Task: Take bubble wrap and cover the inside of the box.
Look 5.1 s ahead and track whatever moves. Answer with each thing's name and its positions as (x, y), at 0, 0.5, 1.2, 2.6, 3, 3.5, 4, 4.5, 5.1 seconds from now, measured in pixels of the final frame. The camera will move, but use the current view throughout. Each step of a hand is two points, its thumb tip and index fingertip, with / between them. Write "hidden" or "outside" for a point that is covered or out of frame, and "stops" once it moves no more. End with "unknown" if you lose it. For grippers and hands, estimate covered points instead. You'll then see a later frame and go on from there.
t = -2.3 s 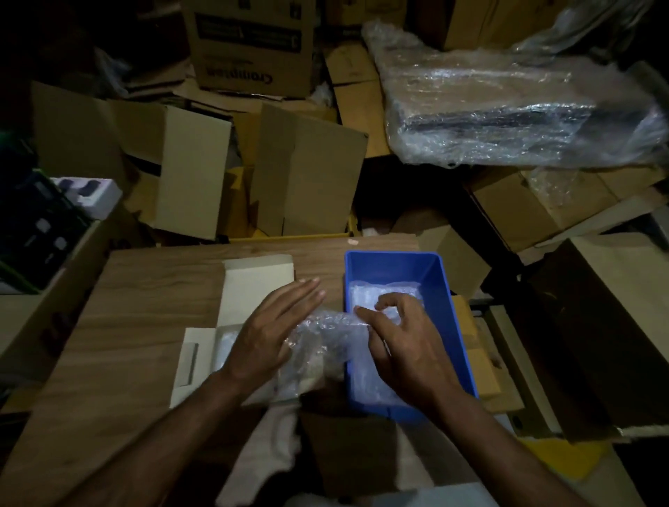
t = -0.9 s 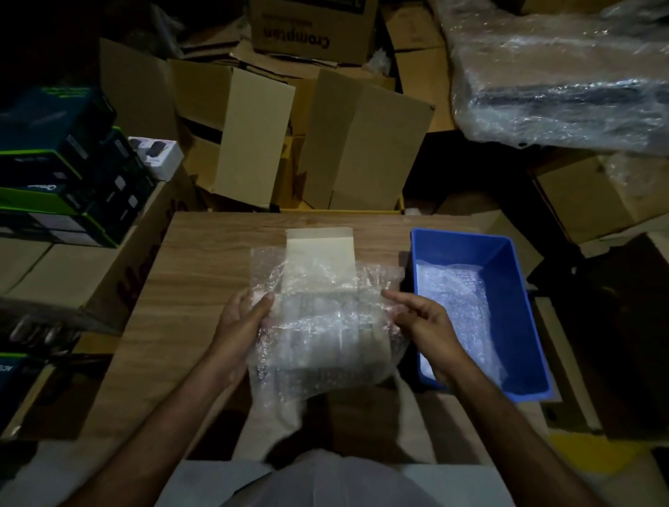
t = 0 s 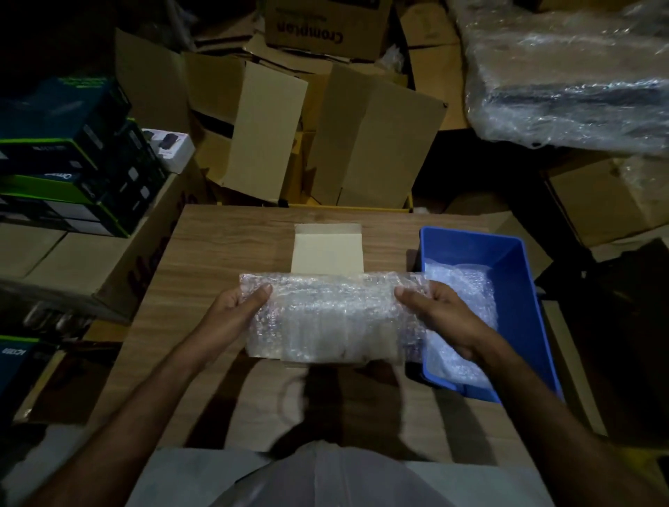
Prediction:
clear bubble wrap sheet: (332, 316) (325, 328) (323, 319) (330, 302) (334, 303) (332, 299) (325, 300) (322, 301) (328, 301)
left hand: (272, 290)/(281, 297) (276, 331)/(277, 301) (272, 314)/(284, 319) (333, 337)/(311, 293) (335, 340)/(329, 292) (338, 342)/(328, 293) (315, 334)/(314, 296) (305, 347)/(313, 293) (316, 333)/(318, 297)
right hand: (399, 293)/(389, 297) (381, 334)/(379, 299) (377, 312)/(362, 316) (348, 324)/(351, 309) (348, 315)/(347, 310) (320, 350)/(344, 293) (332, 340)/(337, 290) (328, 338)/(336, 292) (349, 330)/(350, 288)

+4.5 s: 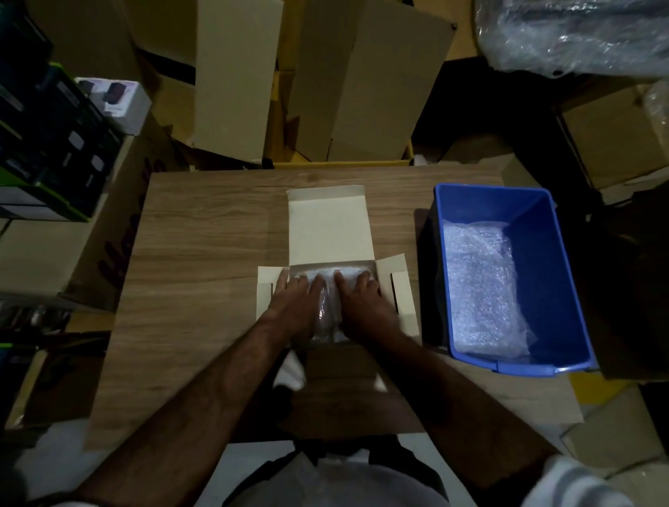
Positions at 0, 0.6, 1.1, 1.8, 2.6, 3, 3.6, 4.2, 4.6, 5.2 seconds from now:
clear bubble wrap sheet: (483, 287) (483, 287) (483, 287) (483, 287) (493, 286) (527, 309) (409, 312) (345, 313) stops
left hand: (315, 330)/(317, 269) (327, 317)/(324, 276) (447, 302)/(449, 262) (449, 305)/(462, 258) (461, 303)/(475, 253) (505, 341)/(502, 258) (386, 288)/(405, 248) (302, 254)/(307, 268) (288, 293)/(263, 250) (277, 309)/(277, 305)
right hand: (340, 319)/(343, 267) (363, 310)/(362, 264) (477, 316)/(491, 266) (489, 312)/(472, 298) (521, 299)/(509, 275) (559, 279)/(553, 250) (475, 287)/(451, 266) (388, 291)/(376, 273) (406, 300)/(403, 266) (410, 297)/(419, 304)

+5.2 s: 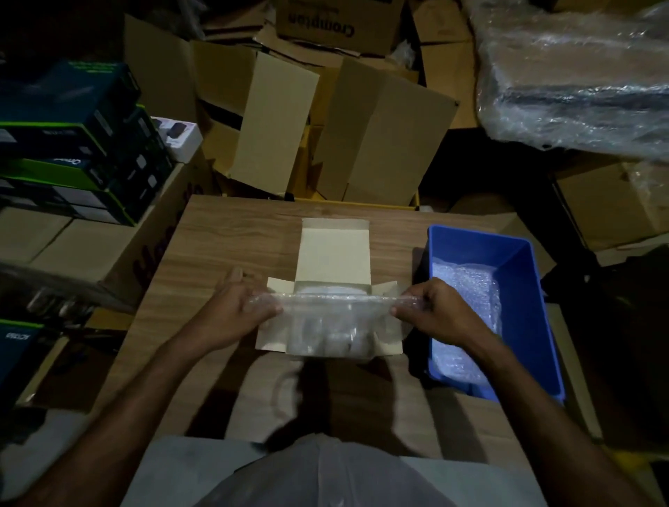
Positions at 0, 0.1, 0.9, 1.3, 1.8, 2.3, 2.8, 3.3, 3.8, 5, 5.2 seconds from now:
clear bubble wrap sheet: (332, 319) (335, 308) (332, 319) (331, 319) (328, 337) (330, 343) (331, 344) (328, 343) (333, 341) (326, 341) (328, 344)
left hand: (279, 306)/(279, 303) (272, 287)/(275, 285) (291, 330)/(286, 317) (280, 313)/(281, 311) (290, 335)/(292, 320) (293, 354)/(304, 337) (302, 333)/(301, 338) (306, 339)/(308, 331) (327, 340)/(328, 286) (310, 343)/(321, 297) (332, 339)/(333, 287)
right hand: (392, 309)/(400, 317) (397, 305)/(398, 313) (380, 324)/(383, 321) (384, 314)/(383, 311) (373, 333)/(364, 314) (360, 362)/(359, 346) (358, 349)/(351, 332) (355, 341)/(350, 334) (352, 327)/(354, 288) (337, 349)/(345, 292) (350, 326)/(359, 278)

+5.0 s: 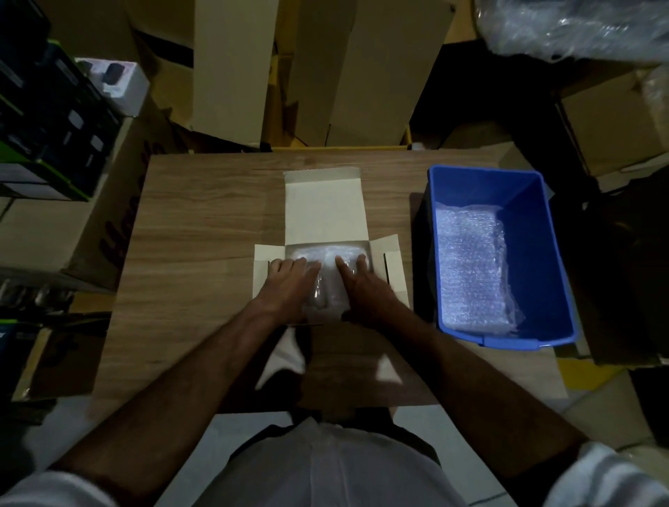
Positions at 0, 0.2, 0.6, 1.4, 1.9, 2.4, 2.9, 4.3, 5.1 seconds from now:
clear bubble wrap sheet: (473, 270) (473, 270) (473, 270) (473, 270) (473, 270) (473, 270) (482, 261) (414, 218) (330, 280)
left hand: (310, 310)/(316, 260) (333, 305)/(328, 249) (411, 280)/(403, 238) (442, 274)/(459, 236) (440, 275)/(457, 238) (437, 275)/(460, 235) (443, 276)/(458, 235) (397, 194)/(398, 177) (287, 256)/(276, 257)
right hand: (340, 313)/(342, 252) (352, 289)/(357, 236) (442, 278)/(458, 231) (492, 286)/(482, 278) (464, 295)/(462, 287) (471, 283)/(465, 280) (487, 283)/(475, 272) (454, 207)/(445, 205) (357, 274)/(357, 234)

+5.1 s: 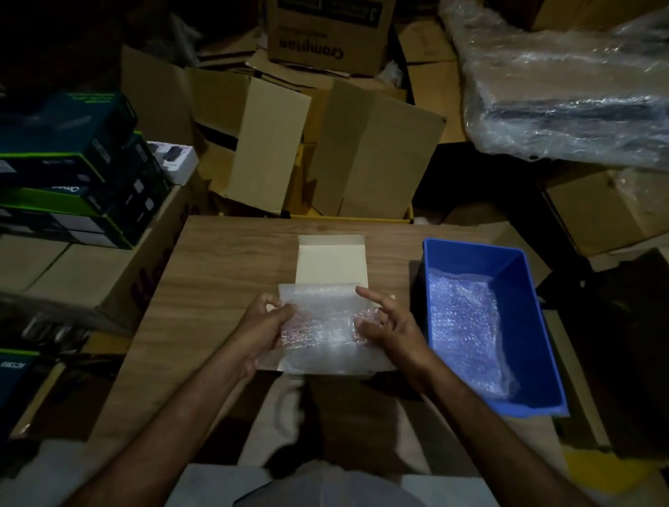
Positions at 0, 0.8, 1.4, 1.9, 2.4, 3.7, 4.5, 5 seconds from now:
clear bubble wrap sheet: (329, 329) (343, 316) (341, 325) (342, 338) (341, 332) (332, 302) (329, 308) (333, 310)
left hand: (295, 305)/(285, 305) (317, 291)/(325, 294) (328, 315)/(327, 283) (325, 317)/(328, 323) (322, 349)/(321, 313) (297, 305)/(314, 299) (301, 321)/(312, 316) (326, 353)/(324, 302)
right hand: (353, 325)/(355, 289) (371, 300)/(368, 306) (364, 329)/(372, 286) (367, 320)/(370, 322) (353, 359)/(355, 314) (359, 303)/(352, 297) (352, 311)/(349, 315) (347, 348)/(345, 307)

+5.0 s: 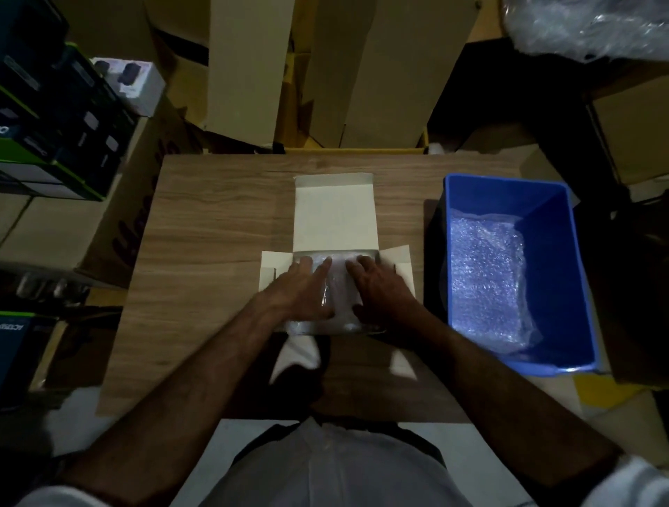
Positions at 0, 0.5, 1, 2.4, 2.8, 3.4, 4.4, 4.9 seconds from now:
clear bubble wrap sheet: (488, 280) (488, 280) (488, 280) (488, 280) (488, 280) (503, 279) (385, 262) (355, 321)
left hand: (332, 313)/(328, 256) (299, 316)/(324, 258) (303, 313)/(324, 257) (464, 296)/(468, 257) (451, 293)/(473, 250) (460, 290)/(478, 245) (327, 218)/(354, 225) (321, 286)/(334, 289)
right hand: (355, 306)/(352, 260) (341, 319)/(352, 257) (358, 300)/(349, 253) (497, 332)/(509, 277) (492, 302)/(480, 293) (522, 295)/(512, 269) (435, 221)/(441, 235) (386, 260)/(363, 278)

